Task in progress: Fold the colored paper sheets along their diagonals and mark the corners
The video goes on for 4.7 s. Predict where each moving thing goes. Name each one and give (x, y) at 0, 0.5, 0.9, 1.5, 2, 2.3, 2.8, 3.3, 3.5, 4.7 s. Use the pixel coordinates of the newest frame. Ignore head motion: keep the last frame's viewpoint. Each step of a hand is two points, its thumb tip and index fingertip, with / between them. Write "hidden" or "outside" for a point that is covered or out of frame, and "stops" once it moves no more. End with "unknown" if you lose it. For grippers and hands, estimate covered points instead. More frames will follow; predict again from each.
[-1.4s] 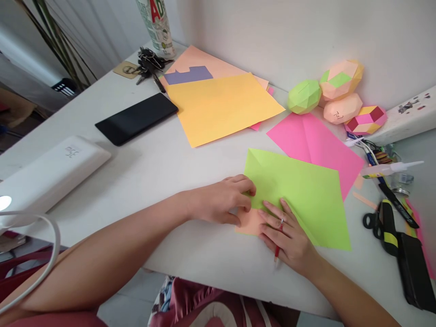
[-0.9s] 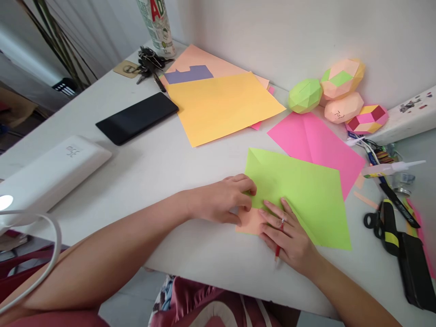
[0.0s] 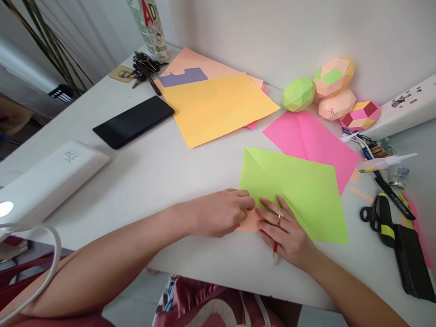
small peach paper square: (248, 221) (253, 223) (255, 220) (256, 219) (256, 219) (256, 220) (256, 220) (257, 221) (257, 222) (286, 231)
thin red pen: (275, 248) (281, 244) (308, 255) (297, 255) (297, 255) (296, 255) (296, 254) (320, 227) (315, 222) (331, 258)
left hand: (241, 219)/(234, 228) (247, 224)/(264, 233) (243, 230)/(262, 235) (247, 228)/(261, 235) (246, 228)/(261, 235) (247, 227)/(261, 233) (247, 227)/(261, 233) (250, 226)/(253, 234) (252, 221)/(248, 228) (280, 230)/(273, 216)
right hand: (262, 230)/(256, 226) (267, 231)/(261, 229) (291, 239)/(274, 238) (275, 238)/(276, 247) (275, 238)/(276, 247) (274, 239)/(276, 247) (275, 240)/(276, 249) (296, 213)/(295, 220) (294, 210)/(291, 214) (306, 233)/(301, 226)

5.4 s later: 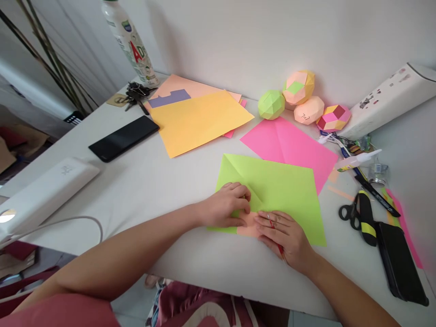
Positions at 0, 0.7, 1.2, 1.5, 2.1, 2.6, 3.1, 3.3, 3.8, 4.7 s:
left hand: (244, 223)/(245, 215) (244, 223)/(243, 217) (239, 230)/(240, 222) (238, 228)/(241, 222) (238, 228)/(241, 222) (238, 229)/(241, 222) (238, 229)/(241, 222) (239, 228)/(242, 222) (238, 228)/(241, 222) (247, 228)/(240, 240)

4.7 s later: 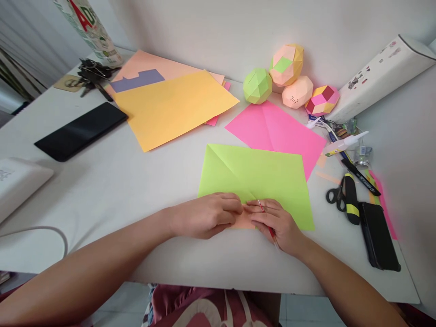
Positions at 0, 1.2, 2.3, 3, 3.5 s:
green paper sheet: (255, 185) (255, 185) (255, 185) (259, 191) (265, 197)
thin red pen: (272, 233) (285, 244) (285, 244) (319, 196) (321, 198)
left hand: (235, 221)/(228, 234) (235, 228)/(252, 228) (234, 227)/(252, 227) (237, 208)/(246, 214) (233, 217)/(234, 206)
right hand: (256, 220)/(246, 220) (265, 233)/(270, 241) (266, 235)/(271, 242) (305, 183)/(298, 188) (317, 184)/(303, 188)

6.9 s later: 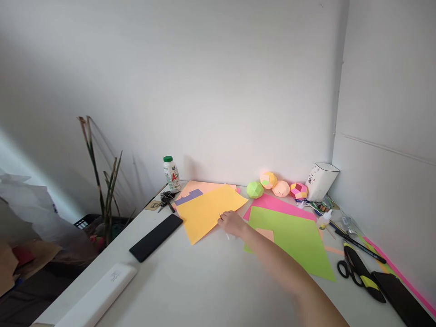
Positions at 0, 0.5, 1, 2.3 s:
thin red pen: (225, 230) (237, 227) outside (299, 301)
yellow paper sheet: (208, 212) (216, 215) (274, 302) (278, 301)
right hand: (219, 228)/(217, 222) (227, 224)/(231, 225) outside (289, 292)/(291, 300)

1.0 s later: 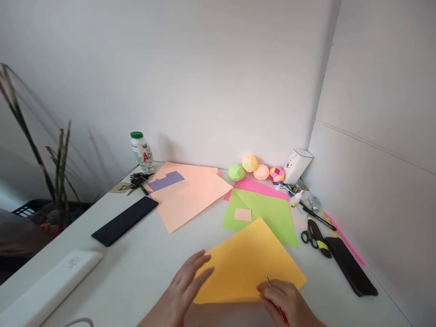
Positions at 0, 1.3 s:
thin red pen: (278, 302) (268, 264)
yellow paper sheet: (247, 267) (253, 276)
left hand: outside/(222, 284) (238, 294)/(244, 275)
right hand: (266, 304)/(266, 311) (261, 258)/(262, 264)

